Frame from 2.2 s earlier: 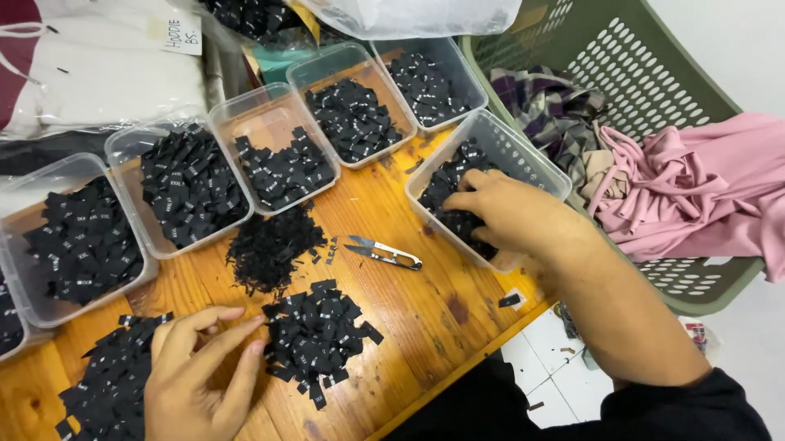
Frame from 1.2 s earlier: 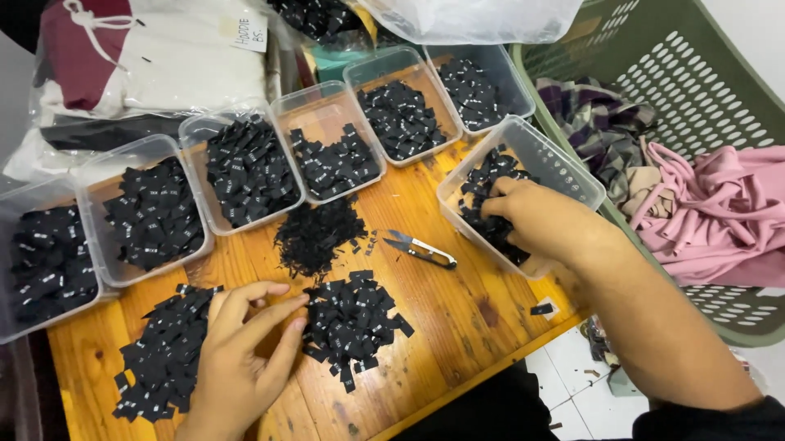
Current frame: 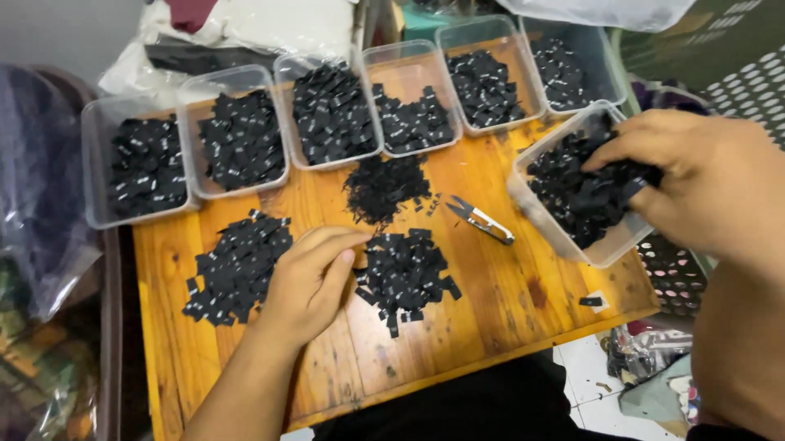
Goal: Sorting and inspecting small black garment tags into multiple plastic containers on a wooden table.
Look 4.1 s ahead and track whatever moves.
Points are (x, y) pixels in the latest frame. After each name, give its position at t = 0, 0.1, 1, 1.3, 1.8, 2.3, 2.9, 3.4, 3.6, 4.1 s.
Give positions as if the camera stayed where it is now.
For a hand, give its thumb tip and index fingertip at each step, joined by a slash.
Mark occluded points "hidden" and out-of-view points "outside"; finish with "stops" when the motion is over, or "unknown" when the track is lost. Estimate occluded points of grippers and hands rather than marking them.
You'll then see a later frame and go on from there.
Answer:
large clear square plastic container: (586, 186) (586, 186) (586, 186) (586, 186) (586, 186) (586, 186) (595, 161) (399, 170) (379, 166) (399, 201)
handful of black garment tags: (613, 184) (537, 206) (394, 275) (397, 287) (397, 287) hidden hidden hidden hidden hidden
batch of black garment tags: (564, 184) (564, 184) (564, 184) (564, 184) (564, 184) (564, 184) (570, 172) (387, 173) (371, 177) (382, 217)
left hand: (348, 250)/(369, 236) (346, 249)/(370, 235) (388, 277)/(389, 247) (390, 279)/(401, 245) (388, 283)/(405, 255) (392, 287)/(418, 256) (395, 266)/(397, 219) (348, 248)/(292, 176) (335, 259)/(264, 171) (343, 290)/(302, 192)
right hand: (624, 182)/(591, 167) (560, 218)/(534, 203) (448, 303)/(420, 261) (466, 266)/(439, 229) (452, 250)/(431, 217) (517, 244)/(510, 210) (561, 263)/(560, 265) (401, 301)/(395, 235) (477, 236)/(518, 164) (475, 222)/(463, 203)

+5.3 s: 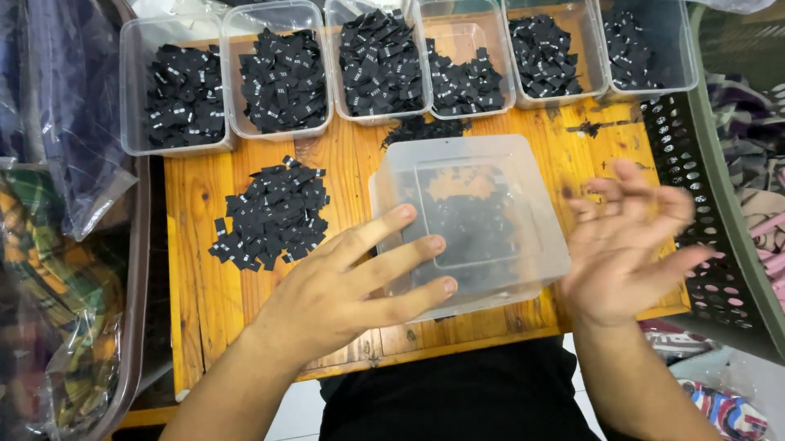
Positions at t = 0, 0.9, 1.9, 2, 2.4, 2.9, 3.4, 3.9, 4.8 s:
large clear square plastic container: (469, 224) (454, 226) (454, 234) (451, 232) (453, 239) (443, 222) (465, 238) (574, 169) (534, 179)
left hand: (383, 256)/(446, 284) (423, 322)/(402, 199) (417, 313)/(370, 184) (416, 313)/(377, 185) (421, 324)/(366, 192) (423, 311)/(376, 189) (421, 326)/(378, 172) (360, 270)/(377, 172) (389, 226)/(388, 210)
right hand: (702, 256)/(655, 188) (522, 332)/(680, 227) (495, 317)/(533, 181) (489, 307)/(490, 219) (488, 319)/(499, 216) (485, 293)/(528, 246) (527, 321)/(521, 239) (644, 269)/(664, 136) (661, 185)/(565, 167)

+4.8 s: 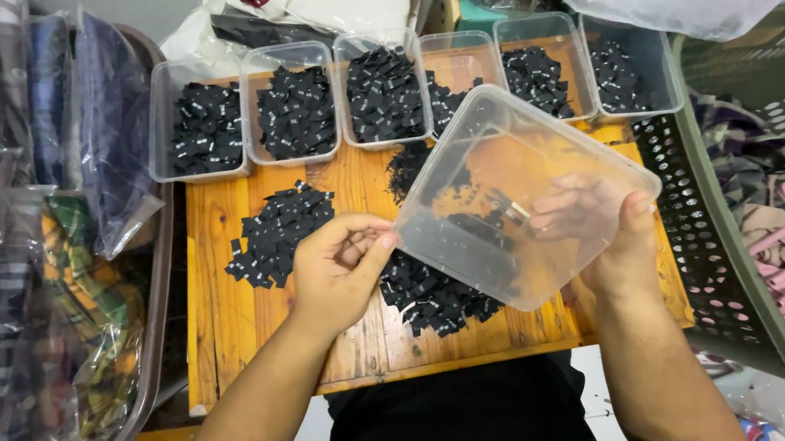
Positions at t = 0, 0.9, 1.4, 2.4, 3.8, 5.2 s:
large clear square plastic container: (525, 196) (615, 188) (662, 187) (303, 146) (254, 138) (261, 144)
left hand: (393, 240)/(392, 226) (320, 225)/(320, 213) (349, 229)/(349, 211) (256, 199)/(263, 141) (207, 190)/(178, 151) (219, 187)/(188, 145)
right hand: (641, 199)/(556, 185) (715, 170)/(632, 183) (755, 215)/(708, 208) (573, 173)/(630, 130) (478, 241)/(448, 227) (426, 207)/(414, 210)

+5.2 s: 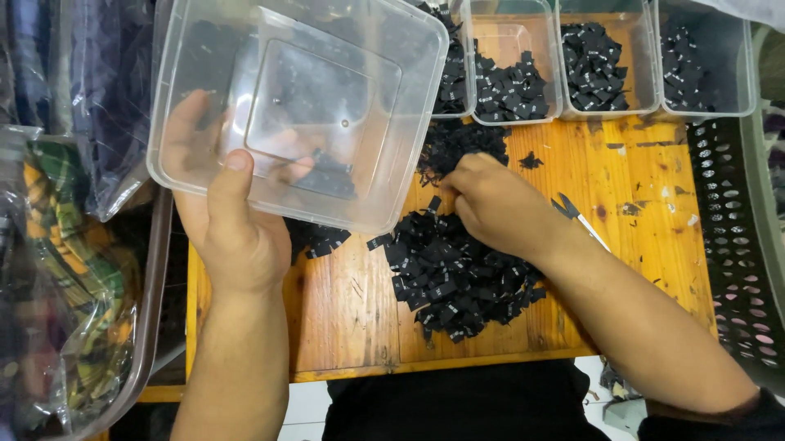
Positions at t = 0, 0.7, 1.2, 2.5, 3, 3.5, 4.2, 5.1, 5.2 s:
large clear square plastic container: (298, 104) (317, 110) (339, 100) (368, 100) (353, 85) (445, 111) (759, 189) (655, 182) (659, 189)
flat pile of black garment tags: (316, 227) (316, 227) (316, 227) (316, 227) (316, 227) (316, 227) (316, 227) (302, 211) (301, 216)
left hand: (246, 155)/(206, 96) (244, 152)/(224, 96) (258, 151)/(246, 101) (278, 162)/(278, 108) (254, 165)/(254, 107) (354, 194)/(341, 121) (443, 210)/(432, 163) (292, 260)/(246, 180) (299, 282)/(241, 187)
right hand: (463, 193)/(447, 195) (432, 185)/(400, 168) (536, 165)/(522, 172) (498, 184)/(481, 174) (488, 191)/(475, 184) (581, 167)/(561, 87) outside (576, 232)/(597, 143) (492, 272)/(480, 173)

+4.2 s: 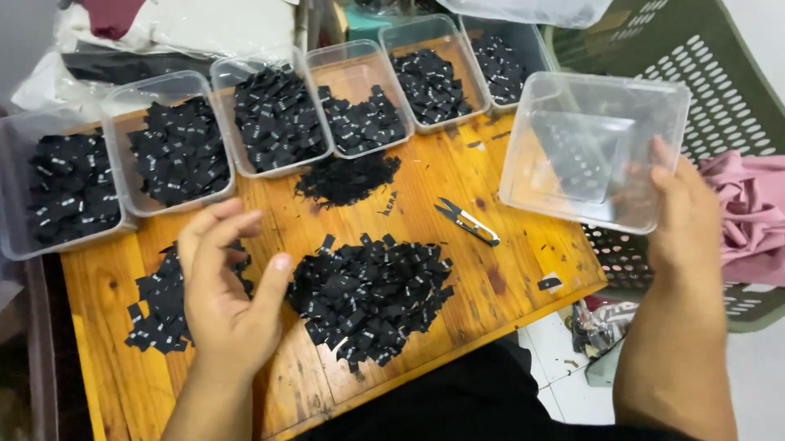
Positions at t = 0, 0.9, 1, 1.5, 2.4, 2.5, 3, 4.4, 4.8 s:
large clear square plastic container: (595, 149) (508, 168) (516, 174) stops
flat pile of black garment tags: (162, 304) (193, 280) (198, 283) (190, 298) (190, 304) (192, 305) (191, 302) (504, 182) (502, 188)
left hand: (281, 255)/(258, 217) (173, 343)/(103, 281) (192, 363)/(105, 288) (139, 374)/(106, 289) (91, 337)/(78, 300) (82, 333)/(73, 297) (94, 329)/(88, 293) (169, 302)/(175, 250) (169, 346)/(152, 288)
right hand: (652, 164)/(649, 138) (424, 235)/(412, 158) (365, 293)/(324, 210) (232, 350)/(127, 272) (186, 353)/(144, 318) (185, 347)/(153, 316) (186, 323)/(177, 307) (489, 175)/(484, 142) (493, 144)/(486, 123)

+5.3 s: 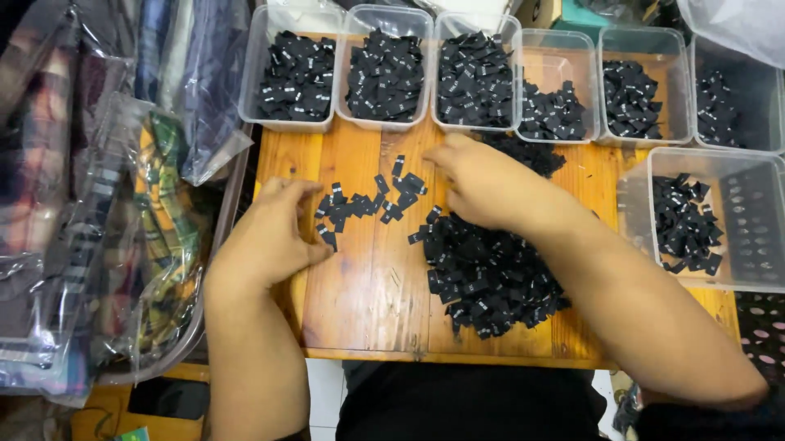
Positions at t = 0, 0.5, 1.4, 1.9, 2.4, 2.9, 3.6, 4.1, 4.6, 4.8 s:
left hand: (325, 249)/(320, 186) (342, 231)/(344, 185) (364, 214)/(336, 189) (361, 206)/(331, 182) (398, 229)/(393, 184) (396, 219)/(403, 214) (719, 210)/(730, 216) (739, 232)/(730, 230) outside/(783, 339) (778, 355)/(770, 359)
right hand: (456, 196)/(434, 167) (407, 223)/(380, 165) (378, 216)/(359, 192) (371, 203)/(366, 199) (517, 175)/(514, 158) (713, 218)/(715, 180) outside outside outside outside

